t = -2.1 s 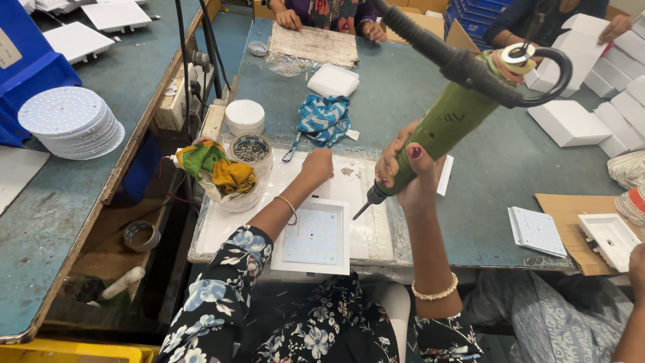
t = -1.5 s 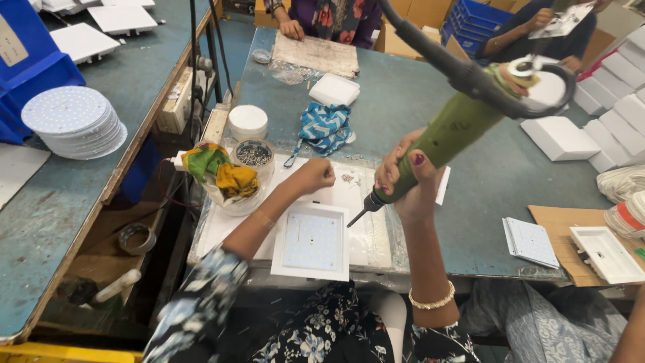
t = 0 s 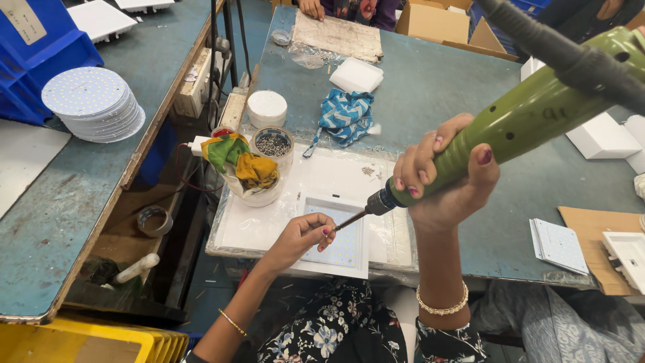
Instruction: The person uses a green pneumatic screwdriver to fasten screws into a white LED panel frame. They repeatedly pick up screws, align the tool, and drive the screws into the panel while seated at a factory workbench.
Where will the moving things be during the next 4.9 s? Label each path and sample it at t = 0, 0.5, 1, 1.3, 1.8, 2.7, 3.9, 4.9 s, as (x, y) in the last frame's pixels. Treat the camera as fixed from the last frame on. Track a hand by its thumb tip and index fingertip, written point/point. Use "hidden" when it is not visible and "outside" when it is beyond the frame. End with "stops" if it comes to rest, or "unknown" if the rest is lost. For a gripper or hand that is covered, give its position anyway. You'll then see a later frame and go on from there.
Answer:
green pneumatic screwdriver: (504, 131) (497, 125) (491, 125) (465, 122) (370, 119) (373, 123) (527, 151) (475, 148)
small metal screw: (330, 233) (328, 227) (328, 225) (320, 218) (308, 204) (311, 203) hidden hidden
left hand: (328, 228)/(332, 234) (324, 225)/(329, 230) (326, 226)/(331, 228) (319, 222)/(319, 213) (303, 215)/(298, 222) (305, 215)/(297, 223) (370, 156)/(373, 158) (347, 273)/(343, 269)
right hand: (493, 148)/(443, 154) (489, 144)/(438, 149) (482, 144)/(435, 149) (437, 144)/(409, 140) (339, 138)/(340, 137) (342, 144)/(342, 137) (485, 174)/(475, 168) (445, 184)/(410, 182)

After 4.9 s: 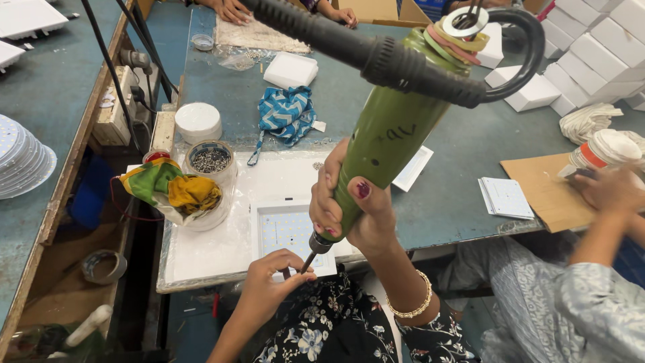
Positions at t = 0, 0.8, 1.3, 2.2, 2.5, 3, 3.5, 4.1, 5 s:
green pneumatic screwdriver: (388, 136) (374, 145) (315, 187) (309, 219) (311, 216) (361, 177) (388, 188) (396, 188) (383, 157)
small metal screw: (300, 274) (298, 271) (259, 267) (256, 268) (257, 270) hidden hidden hidden hidden
left hand: (311, 277)/(307, 274) (302, 277)/(294, 272) (252, 251)/(250, 258) (262, 252)/(264, 268) (262, 251)/(264, 268) (264, 253)/(263, 271) (264, 251)/(263, 270) (265, 250)/(263, 270) (260, 248)/(262, 269)
right hand: (364, 180)/(338, 181) (348, 189)/(329, 183) (278, 221)/(279, 203) (271, 246)/(279, 222) (272, 241)/(279, 222) (316, 209)/(317, 194) (353, 212)/(350, 203) (360, 214)/(357, 204) (354, 181)/(351, 174)

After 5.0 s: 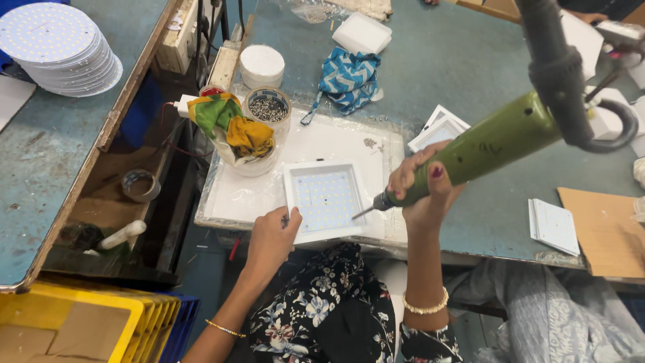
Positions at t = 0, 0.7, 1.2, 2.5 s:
green pneumatic screwdriver: (474, 151) (444, 87) (454, 109) (385, 84)
white square LED panel frame: (326, 202) (324, 203) (318, 199) (306, 200)
left hand: (299, 210)/(295, 230) (303, 194)/(300, 172) stops
right hand: (436, 169)/(426, 160) (413, 101)/(409, 102) (425, 121)/(419, 121) (355, 101)/(352, 98)

